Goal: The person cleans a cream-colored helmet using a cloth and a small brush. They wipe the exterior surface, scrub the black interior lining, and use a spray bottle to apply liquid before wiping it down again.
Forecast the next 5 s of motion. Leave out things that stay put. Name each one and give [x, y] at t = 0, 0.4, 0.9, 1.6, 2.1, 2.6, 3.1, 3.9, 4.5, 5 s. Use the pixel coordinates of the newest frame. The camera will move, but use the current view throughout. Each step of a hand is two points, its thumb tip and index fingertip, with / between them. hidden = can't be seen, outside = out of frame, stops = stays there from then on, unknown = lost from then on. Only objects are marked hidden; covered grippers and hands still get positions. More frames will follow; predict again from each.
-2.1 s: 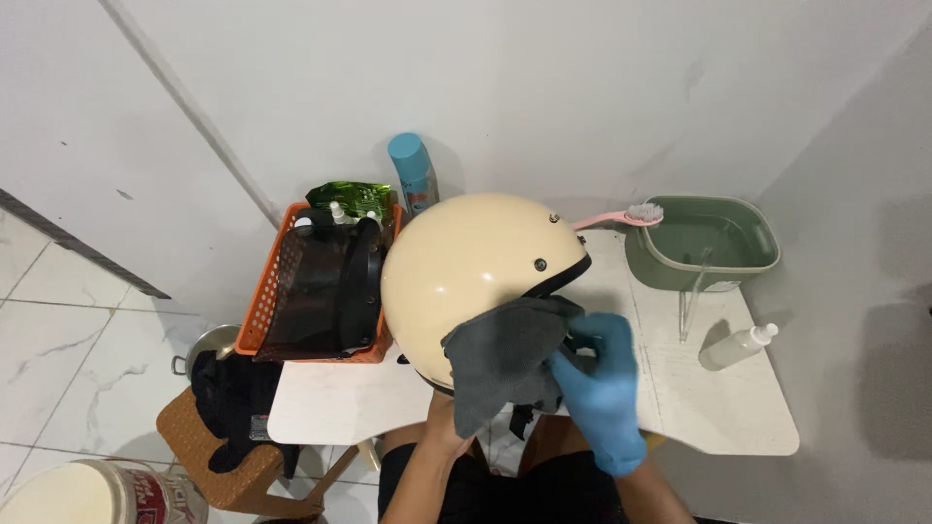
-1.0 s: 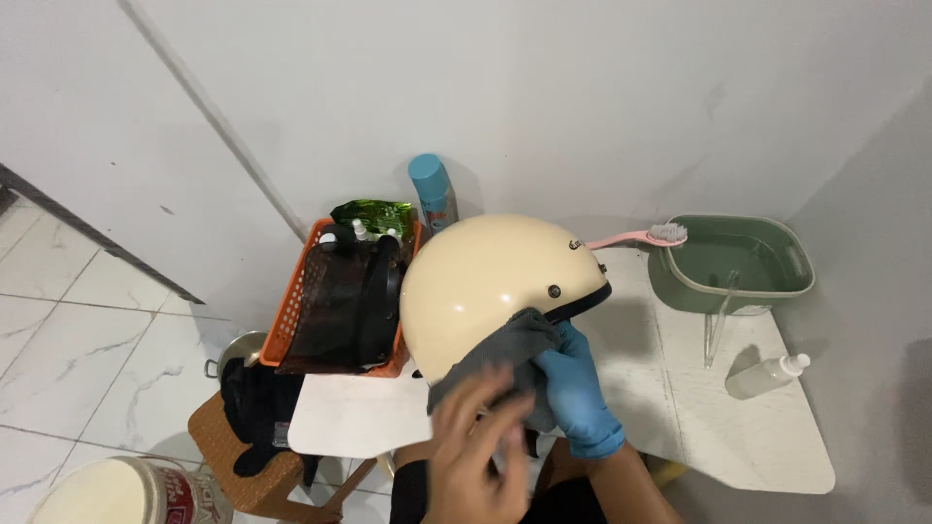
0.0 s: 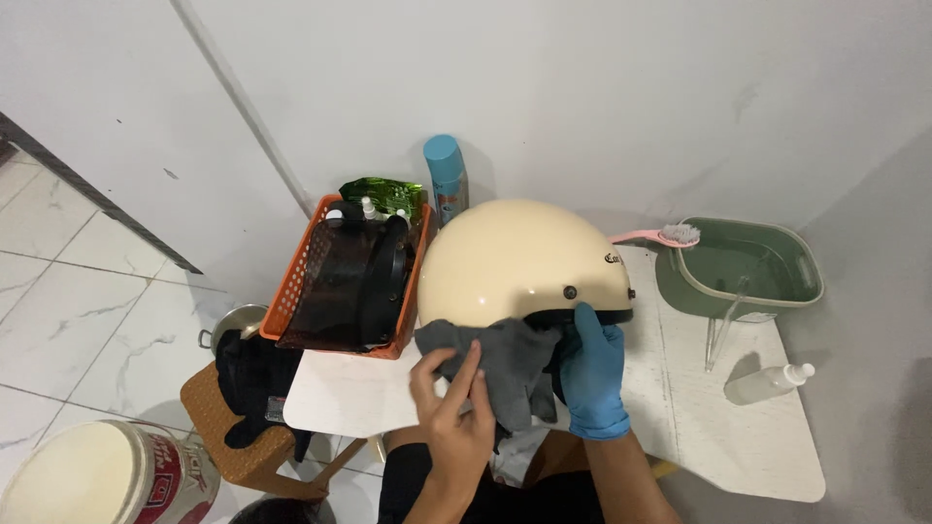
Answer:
cream helmet: [520, 284] [536, 291] [536, 280] [538, 287] [510, 306] [512, 293] [516, 285] [522, 287] [502, 315] [500, 325]
dark gray cloth: [505, 370] [512, 290] [489, 379] [508, 348] [495, 436] [486, 452] [601, 458] [543, 435] stops
left hand: [477, 369]/[477, 341] [560, 340]/[539, 284] [466, 392]/[459, 349] [528, 362]/[497, 295] [459, 447]/[467, 411] [442, 405]/[453, 425] [592, 402]/[610, 386] [473, 394]/[460, 362] [393, 410]/[406, 377] [494, 224]/[501, 211]
right hand: [582, 308]/[580, 285] [598, 314]/[591, 294] [605, 313]/[603, 295] [598, 326]/[602, 296] [581, 328]/[575, 296] [578, 283]/[581, 287] [578, 288]/[581, 307] [589, 291]/[576, 309] [558, 335]/[541, 326] [554, 330]/[552, 346]

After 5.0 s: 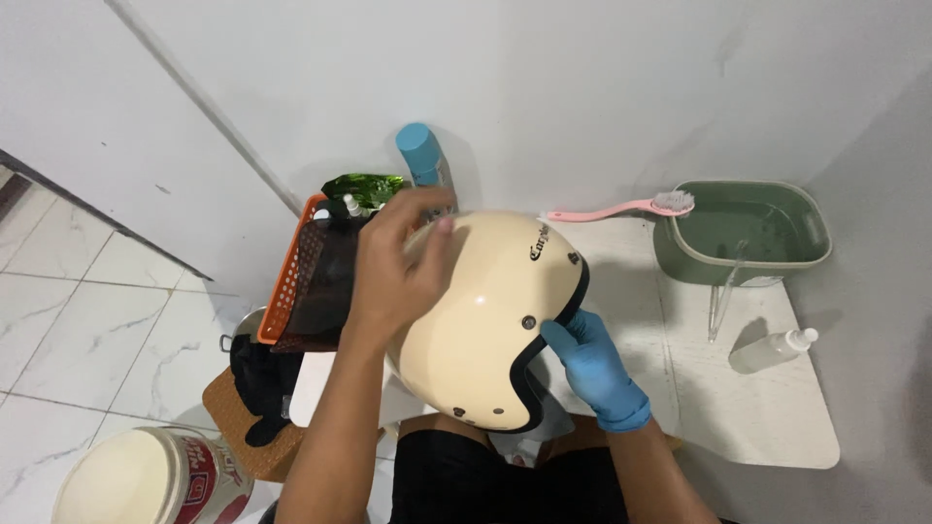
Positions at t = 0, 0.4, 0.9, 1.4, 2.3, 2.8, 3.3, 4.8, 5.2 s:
cream helmet: [484, 316] [489, 314] [499, 313] [487, 300] [501, 304] [498, 298] stops
dark gray cloth: [542, 429] [542, 429] [542, 429] [533, 428] [566, 324] [563, 290] [559, 288] stops
left hand: [447, 220]/[456, 205] [489, 208]/[486, 191] [521, 205]/[497, 193] [507, 189]/[488, 193] [526, 194]/[492, 194] [518, 185]/[486, 192] [520, 187]/[489, 199] [514, 184]/[486, 199] [511, 182]/[484, 198]
right hand: [539, 317]/[538, 333] [552, 317]/[562, 306] [576, 317]/[602, 266] [556, 403]/[559, 391] [560, 322]/[567, 303] [558, 298]/[556, 272] [548, 278]/[559, 271] [537, 276]/[556, 274] [540, 281]/[555, 274]

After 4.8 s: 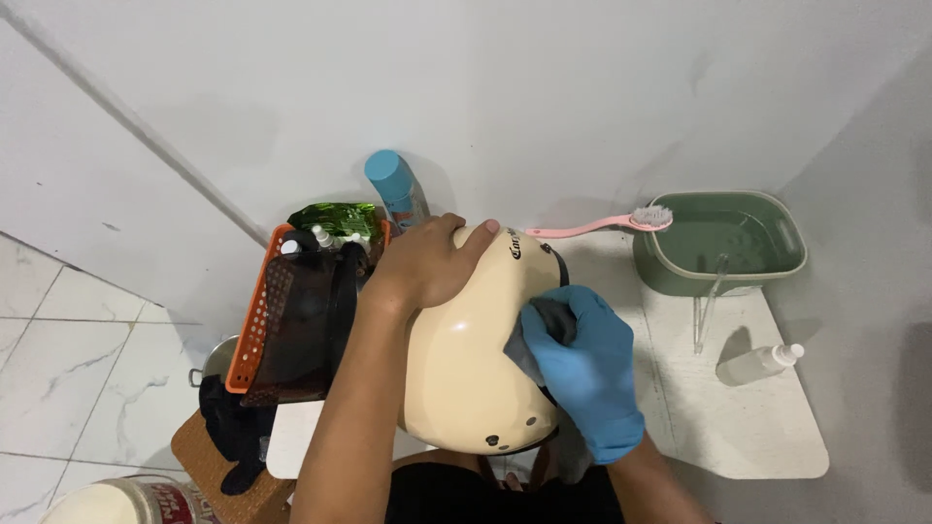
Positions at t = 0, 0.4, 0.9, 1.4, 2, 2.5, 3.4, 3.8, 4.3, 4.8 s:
dark gray cloth: [542, 332] [541, 333] [545, 334] [546, 339] [544, 332] [542, 327] [535, 321] [519, 322] [567, 338] [556, 350]
left hand: [491, 220]/[463, 231] [488, 218]/[461, 229] [486, 219]/[460, 229] [490, 220]/[462, 230] [489, 219]/[460, 227] [494, 220]/[465, 229] [491, 218]/[462, 227] [478, 216]/[455, 227] [494, 231]/[472, 228] [497, 239]/[471, 230]
right hand: [521, 311]/[540, 307] [524, 317]/[539, 308] [513, 326]/[531, 303] [530, 306]/[536, 322] [524, 314]/[540, 313] [524, 304]/[541, 314] [523, 297]/[537, 306] [500, 284]/[515, 290] [523, 279]/[529, 272] [546, 355]/[546, 330]

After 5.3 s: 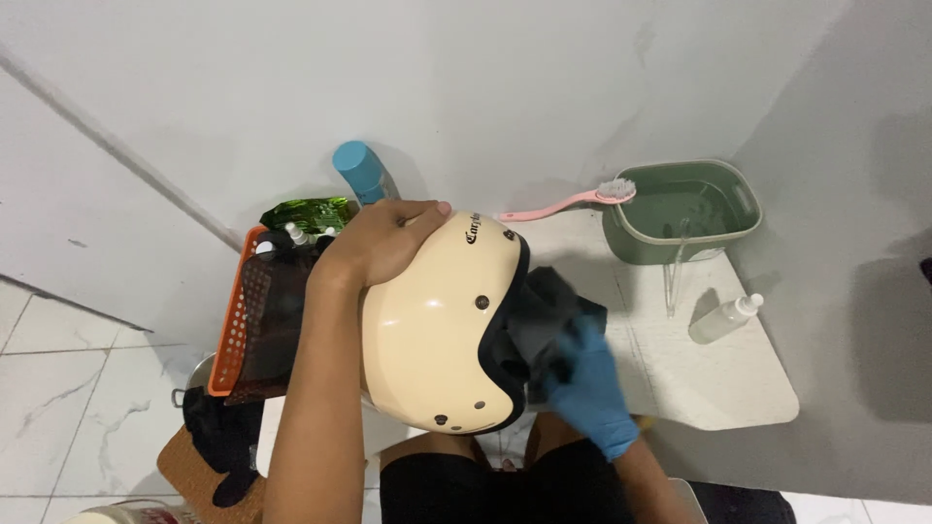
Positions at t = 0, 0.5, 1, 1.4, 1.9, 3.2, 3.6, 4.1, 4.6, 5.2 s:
dark gray cloth: [548, 320] [561, 335] [545, 362] stops
small clear spray bottle: [724, 319] [724, 319] [724, 319] [724, 319] [724, 319] [543, 298] [716, 279] [748, 309] [728, 313] [728, 313]
small clear-handled toothbrush: [676, 268] [676, 268] [676, 268] [676, 268] [676, 268] [676, 268] [676, 268] [676, 268] [679, 266] [553, 303]
left hand: [446, 205]/[450, 215] [461, 205]/[460, 217] [468, 206]/[464, 216] [471, 205]/[458, 212] [475, 206]/[459, 210] [472, 202]/[452, 205] [447, 200]/[447, 211] [449, 205]/[450, 212] [457, 209]/[446, 209] [459, 211]/[444, 210]
right hand: [543, 367]/[544, 345] [498, 399]/[500, 359] [497, 406]/[497, 377] [605, 353]/[606, 336] [713, 310]/[811, 299] [531, 303]/[513, 256] [701, 281]/[715, 263] [737, 304]/[779, 284] [659, 282]/[687, 256] [577, 317]/[562, 309]

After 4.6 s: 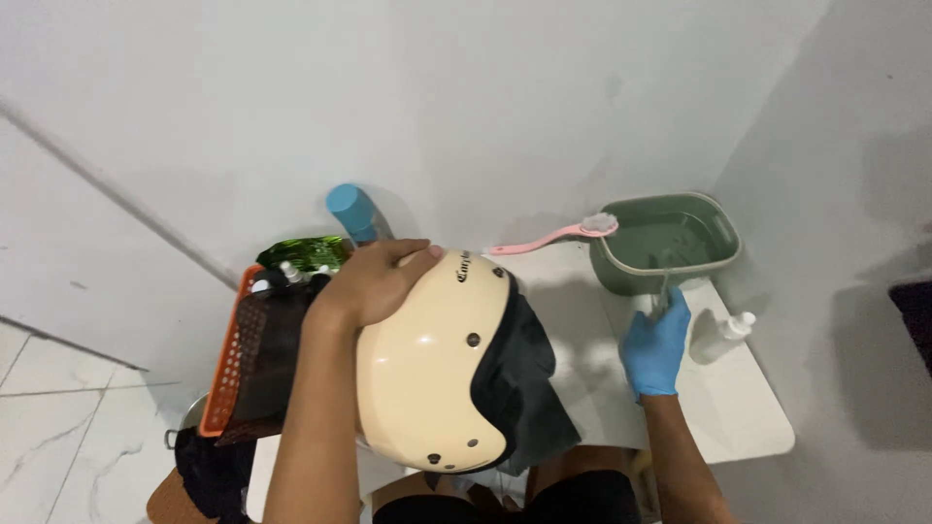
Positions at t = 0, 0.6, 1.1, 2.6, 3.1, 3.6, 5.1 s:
small clear-handled toothbrush: [663, 295] [536, 336] [522, 331] [530, 293] [523, 291] [519, 303] [538, 203]
left hand: [439, 248]/[431, 247] [440, 250]/[429, 247] [437, 251]/[429, 247] [455, 260]/[441, 249] [453, 259]/[440, 249] [452, 256]/[439, 249] [449, 251]/[439, 247]
right hand: [645, 312]/[671, 286] [561, 348]/[546, 340] [554, 327]/[533, 328] [550, 297]/[554, 300] [526, 322]/[509, 305] [523, 315]/[520, 300] [556, 192]/[567, 194]

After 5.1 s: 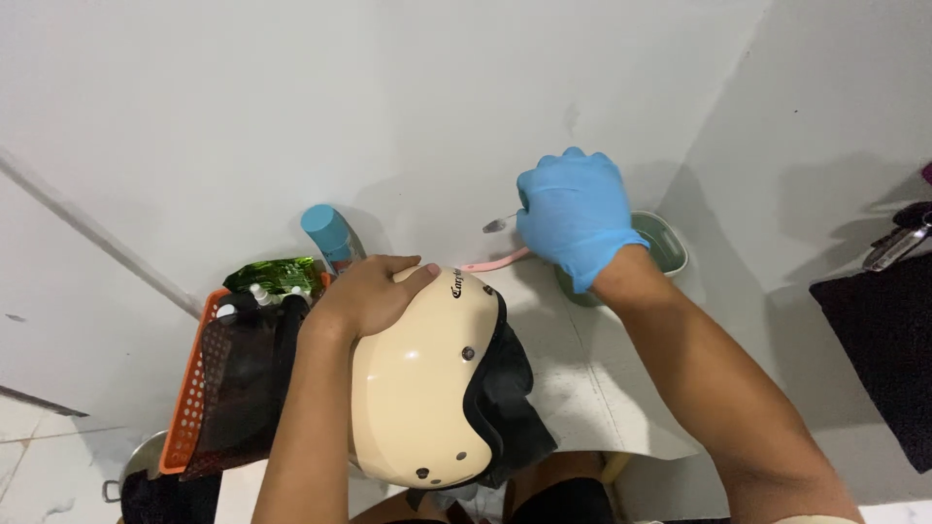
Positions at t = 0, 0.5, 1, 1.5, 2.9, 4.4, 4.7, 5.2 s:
small clear-handled toothbrush: [513, 218] [504, 228] [493, 291] [507, 312] [516, 337] [519, 316] [519, 312] [489, 323]
right hand: [529, 209]/[538, 210] [524, 207]/[534, 213] [503, 283]/[521, 282] [521, 322]/[521, 318] [524, 343]/[526, 342] [526, 328]/[524, 325] [522, 328]/[524, 319] [497, 329]/[501, 324]

